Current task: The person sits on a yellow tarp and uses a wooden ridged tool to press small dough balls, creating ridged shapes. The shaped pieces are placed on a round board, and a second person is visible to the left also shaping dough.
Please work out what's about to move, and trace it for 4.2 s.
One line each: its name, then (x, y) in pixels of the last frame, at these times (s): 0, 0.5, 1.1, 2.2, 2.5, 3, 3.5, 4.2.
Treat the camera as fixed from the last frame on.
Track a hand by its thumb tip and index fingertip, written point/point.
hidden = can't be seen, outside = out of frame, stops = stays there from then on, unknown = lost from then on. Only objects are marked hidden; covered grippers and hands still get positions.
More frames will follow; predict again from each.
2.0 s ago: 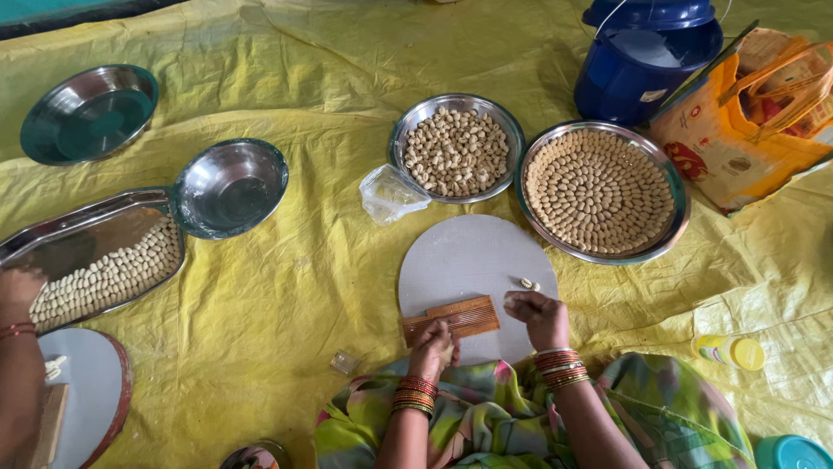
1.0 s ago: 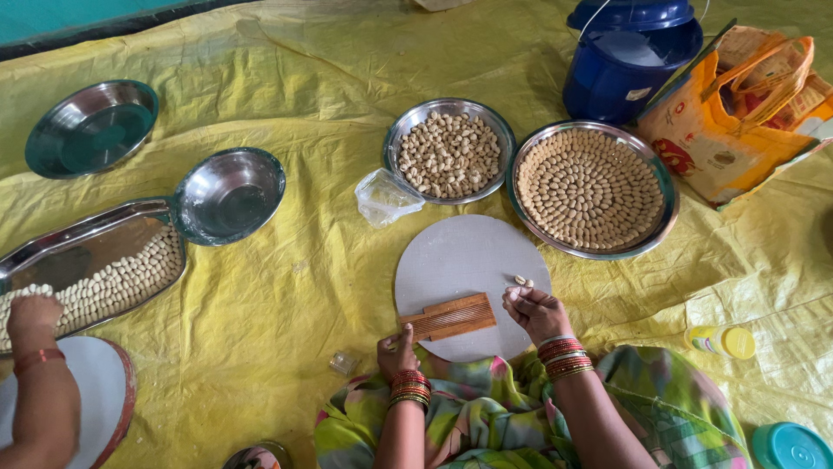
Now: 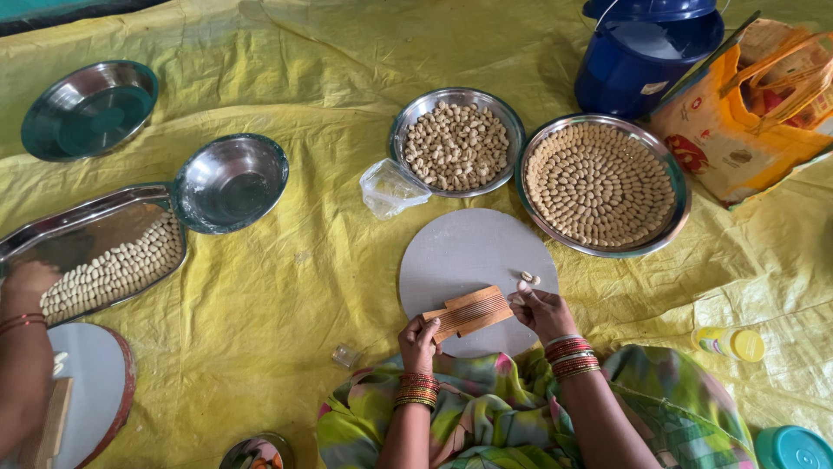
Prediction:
small shell-shaped dough piece: (515, 298) (514, 304) hidden (484, 311) (487, 309) (495, 306) (498, 305) (521, 261)
left hand: (434, 318)/(436, 330) (437, 320)/(436, 335) (438, 321)/(438, 337) (439, 323)/(435, 339) (438, 323)/(435, 339) (427, 316)/(426, 336) (416, 318)/(416, 335) (433, 313)/(430, 299)
right hand: (524, 286)/(512, 299) (520, 301)/(516, 299) (488, 313)/(485, 307) (486, 312)/(487, 306) (493, 311)/(493, 306) (501, 305)/(500, 304) (503, 295)/(499, 298) (517, 292)/(523, 276)

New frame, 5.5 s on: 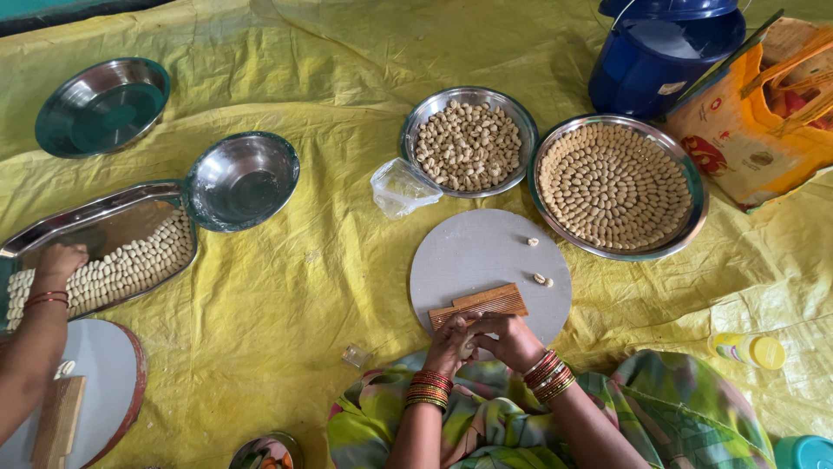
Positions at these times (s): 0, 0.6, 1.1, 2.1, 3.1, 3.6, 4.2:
lump of pale dough: (466, 347) (469, 347) (473, 341) (468, 345) (463, 351) (453, 349) (442, 347)
left hand: (461, 319)/(477, 317) (471, 327)/(479, 317) (472, 332)/(467, 302) (465, 320)/(477, 338) (469, 329)/(468, 337) (460, 332)/(468, 323) (437, 324)/(449, 336)
right hand: (474, 343)/(467, 331) (480, 339)/(474, 318) (484, 326)/(483, 312) (487, 327)/(481, 318) (483, 330)/(482, 323) (521, 300)/(522, 295) (528, 294)/(527, 293)

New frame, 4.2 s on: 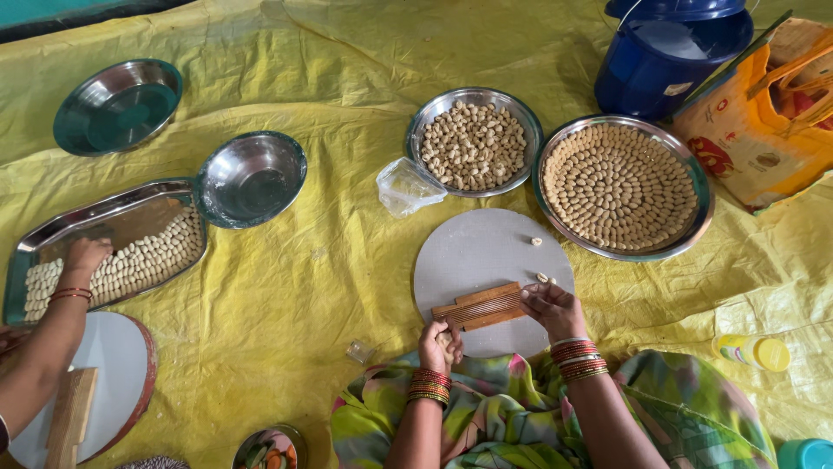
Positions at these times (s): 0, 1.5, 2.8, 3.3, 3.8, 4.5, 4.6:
lump of pale dough: (445, 344) (463, 344) hidden hidden hidden hidden hidden
left hand: (441, 322)/(452, 334) (465, 318)/(465, 332) (444, 319)/(429, 335) (436, 318)/(425, 331) (440, 311)/(435, 324) (450, 312)/(438, 333) (450, 313)/(437, 333)
right hand: (531, 293)/(530, 292) (527, 296)/(521, 289) (529, 297)/(526, 294) (521, 306)/(518, 303) (514, 303)/(520, 311) (505, 305)/(521, 308) (503, 306)/(517, 307)

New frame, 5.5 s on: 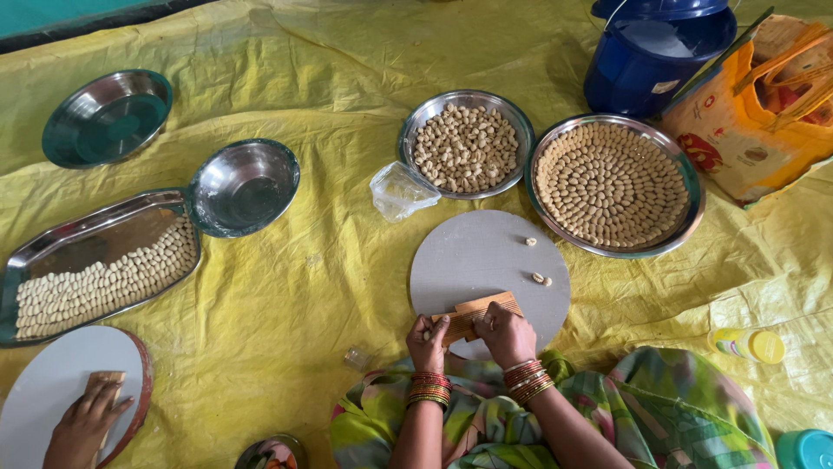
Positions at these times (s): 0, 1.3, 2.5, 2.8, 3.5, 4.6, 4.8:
ridged wooden shaping board: (474, 318) (475, 319) (476, 321) (476, 320) (479, 320) (537, 282) (528, 278)
left hand: (444, 315)/(431, 335) (445, 316)/(433, 335) (444, 319)/(431, 337) (444, 318)/(432, 336) (444, 319)/(433, 336) (450, 312)/(466, 319) (453, 312)/(465, 319)
right hand: (477, 322)/(490, 324) (467, 319)/(481, 321) (472, 324)/(485, 327) (500, 315)/(514, 321) (513, 311)/(527, 310) (545, 279)/(555, 284) (531, 285)/(544, 287)

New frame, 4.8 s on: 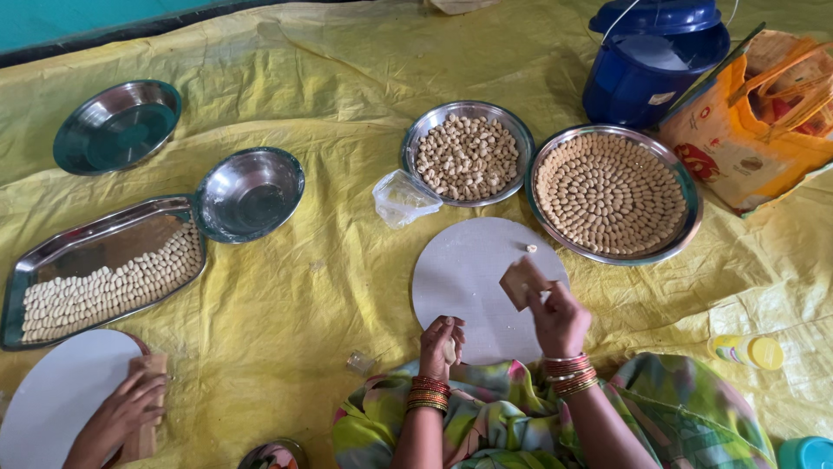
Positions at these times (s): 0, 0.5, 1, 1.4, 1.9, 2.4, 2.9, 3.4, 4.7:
ridged wooden shaping board: (525, 283) (479, 324) (471, 324) stops
left hand: (450, 317)/(462, 324) (435, 317)/(437, 330) (433, 316)/(431, 328) stops
right hand: (527, 289)/(540, 292) (458, 349)/(463, 338) (503, 320)/(498, 312) (485, 327)/(476, 319) (470, 333)/(462, 324) (493, 327)/(489, 322) (499, 327)/(493, 316) (505, 323)/(498, 310) (501, 326)/(497, 306)

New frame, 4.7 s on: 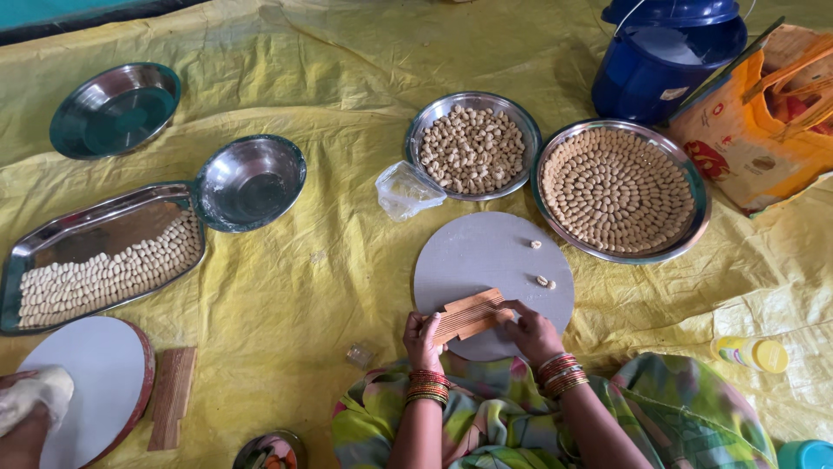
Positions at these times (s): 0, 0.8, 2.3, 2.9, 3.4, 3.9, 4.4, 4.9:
right hand: (505, 322)/(502, 302) (498, 326)/(496, 300) (476, 341)/(465, 314) (486, 336)/(474, 316) (502, 329)/(492, 303) (507, 328)/(496, 300) (486, 335)/(476, 308) (482, 342)/(471, 312)

